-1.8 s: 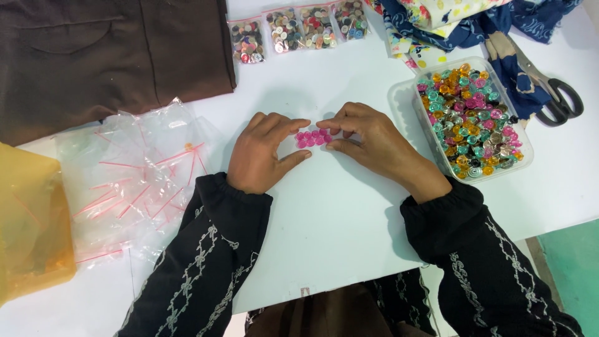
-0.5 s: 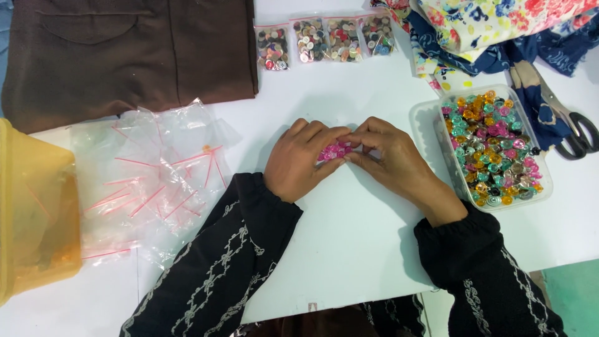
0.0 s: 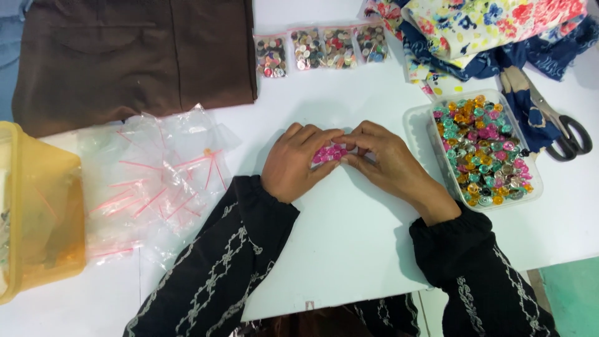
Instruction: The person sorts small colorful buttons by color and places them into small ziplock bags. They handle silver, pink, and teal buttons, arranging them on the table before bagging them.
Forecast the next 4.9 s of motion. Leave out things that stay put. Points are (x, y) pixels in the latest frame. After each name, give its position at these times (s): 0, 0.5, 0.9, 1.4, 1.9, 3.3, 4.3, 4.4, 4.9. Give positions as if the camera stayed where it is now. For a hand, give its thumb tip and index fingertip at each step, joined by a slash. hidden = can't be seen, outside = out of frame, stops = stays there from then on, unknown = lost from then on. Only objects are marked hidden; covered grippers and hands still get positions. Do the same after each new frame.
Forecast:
left hand: (338, 159)/(343, 133) (337, 160)/(342, 133) (332, 159)/(340, 135) (327, 165)/(333, 139) (325, 166)/(329, 138) (315, 168)/(322, 139) (337, 163)/(334, 140) (328, 170)/(328, 141) (325, 160)/(328, 138)

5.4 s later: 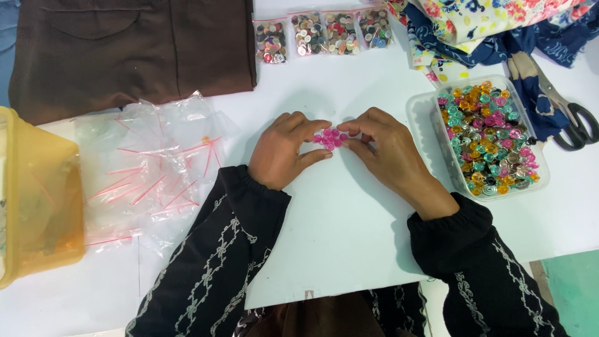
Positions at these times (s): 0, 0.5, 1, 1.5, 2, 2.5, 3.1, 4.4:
small clear ziplock bag: hidden hidden hidden hidden (155, 171) (271, 162) (299, 162) (292, 173)
left hand: (328, 150)/(329, 125) (326, 151)/(327, 130) (331, 160)/(328, 140) (201, 147)/(182, 117) (167, 153)/(156, 156) (252, 170)/(244, 142) (297, 152)/(296, 151) (301, 173)/(303, 139)
right hand: (347, 142)/(340, 129) (337, 148)/(333, 130) (333, 147)/(328, 125) (288, 156)/(275, 138) (184, 197)/(184, 175) (278, 169)/(274, 146) (309, 162)/(313, 131) (289, 193)/(283, 173)

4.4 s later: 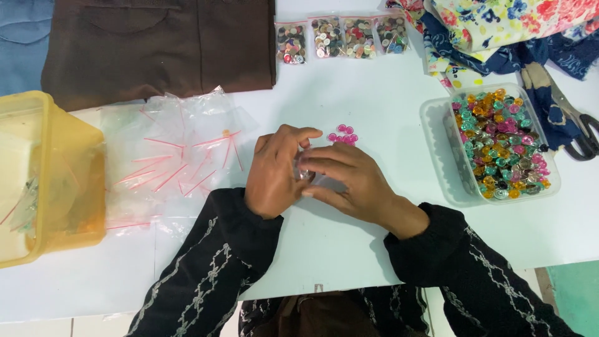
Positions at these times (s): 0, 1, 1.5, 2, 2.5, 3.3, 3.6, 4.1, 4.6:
bunch of pink buttons: (343, 136) (343, 136) (342, 136) (339, 141) (336, 139) (322, 144) (336, 146) (339, 149) (323, 146)
small clear ziplock bag: (304, 168) (302, 157) (284, 146) (294, 149) (294, 149) (298, 150) (288, 142) (293, 147) (300, 150)
left hand: (312, 170)/(316, 136) (317, 160)/(315, 132) (313, 152)/(301, 119) (322, 159)/(312, 123) (320, 158)/(310, 122) (321, 158)/(309, 123) (306, 144)/(295, 110) (309, 151)/(301, 116) (324, 162)/(315, 127)
right hand: (301, 187)/(297, 167) (317, 164)/(309, 158) (341, 138)/(329, 123) (345, 148)/(333, 135) (344, 143)/(337, 137) (314, 135)/(301, 131) (342, 148)/(320, 138) (342, 145)/(335, 142) (318, 134)/(302, 133)

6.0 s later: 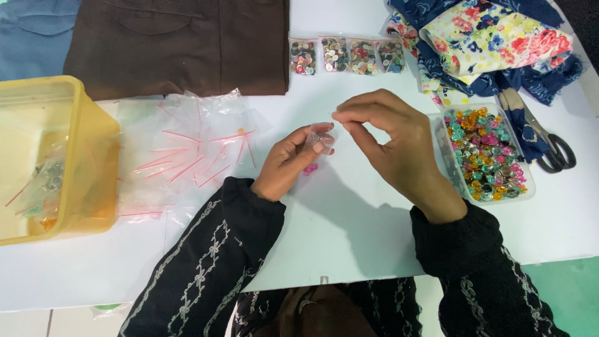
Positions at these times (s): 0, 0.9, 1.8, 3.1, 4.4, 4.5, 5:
bunch of pink buttons: (310, 168) (325, 147) (332, 155) (320, 157) (324, 159) (324, 163) (328, 149)
small clear ziplock bag: (314, 154) (333, 135) (337, 141) (320, 151) (323, 155) (324, 153) (319, 134)
left hand: (321, 144)/(329, 126) (333, 159)/(331, 141) (334, 159)/(334, 148) (313, 139)/(312, 139) (319, 144)/(318, 142) (319, 142)/(311, 129) (321, 147)/(320, 125)
right hand: (344, 120)/(335, 115) (350, 122)/(355, 118) (355, 122)/(361, 113) (331, 142)/(332, 142) (328, 147)/(329, 148) (335, 142)/(334, 141) (336, 136)/(326, 133)

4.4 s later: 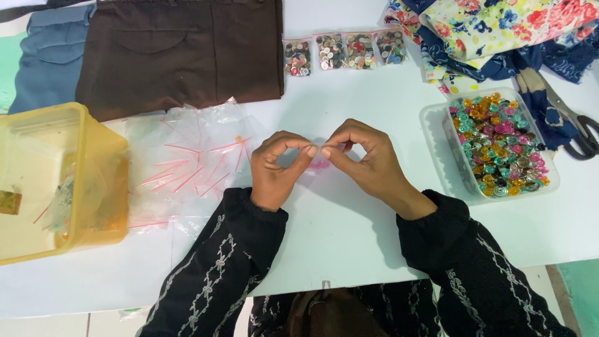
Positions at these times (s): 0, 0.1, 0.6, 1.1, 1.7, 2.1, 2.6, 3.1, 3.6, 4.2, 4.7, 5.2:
bunch of pink buttons: (319, 164) (320, 168) (323, 153) (333, 136) (329, 139) (326, 142) (348, 115) (320, 137) (326, 147) (323, 144) (321, 148) (321, 155)
small clear ziplock bag: (318, 159) (319, 158) (313, 138) (313, 128) (323, 140) (321, 143) (345, 114) (322, 138) (322, 146) (322, 140) (325, 141) (325, 153)
left hand: (314, 148)/(313, 147) (314, 147)/(305, 133) (318, 150)/(316, 128) (301, 134)/(299, 123) (314, 147)/(310, 131) (319, 148)/(315, 133) (299, 139)/(298, 123) (311, 147)/(292, 110) (322, 152)/(318, 137) (316, 150)/(304, 117) (321, 156)/(315, 132) (314, 144)/(313, 141)
right hand: (322, 151)/(323, 153) (329, 146)/(329, 145) (327, 140)/(319, 137) (328, 142)/(325, 134) (346, 122)/(343, 112) (325, 150)/(324, 140) (346, 123)/(351, 116) (357, 116)/(339, 108) (324, 147)/(323, 140) (322, 150)/(320, 153) (322, 151)/(322, 149) (312, 160)/(312, 151)

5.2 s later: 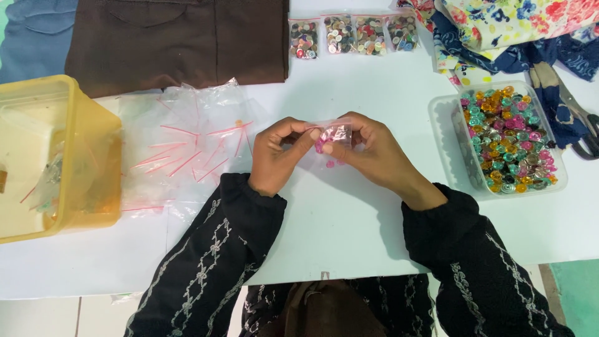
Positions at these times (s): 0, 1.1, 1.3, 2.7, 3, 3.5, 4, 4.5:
bunch of pink buttons: (326, 144) (322, 160) (321, 161) (326, 135) (321, 140) (328, 129) (322, 124) (329, 133)
small clear ziplock bag: (330, 142) (322, 149) (323, 151) (325, 143) (322, 145) (328, 129) (323, 123) (331, 127)
left hand: (319, 133)/(318, 130) (319, 134)/(317, 136) (321, 135)/(318, 138) (325, 135)/(330, 123) (323, 134)/(327, 132) (321, 141)/(315, 108) (316, 137)/(303, 97) (320, 142)/(309, 100)
right hand: (317, 149)/(317, 140) (331, 138)/(330, 137) (329, 140)/(330, 139) (342, 124)/(338, 126) (327, 143)/(330, 129) (340, 126)/(338, 118) (343, 119)/(337, 119) (330, 137)/(330, 128)

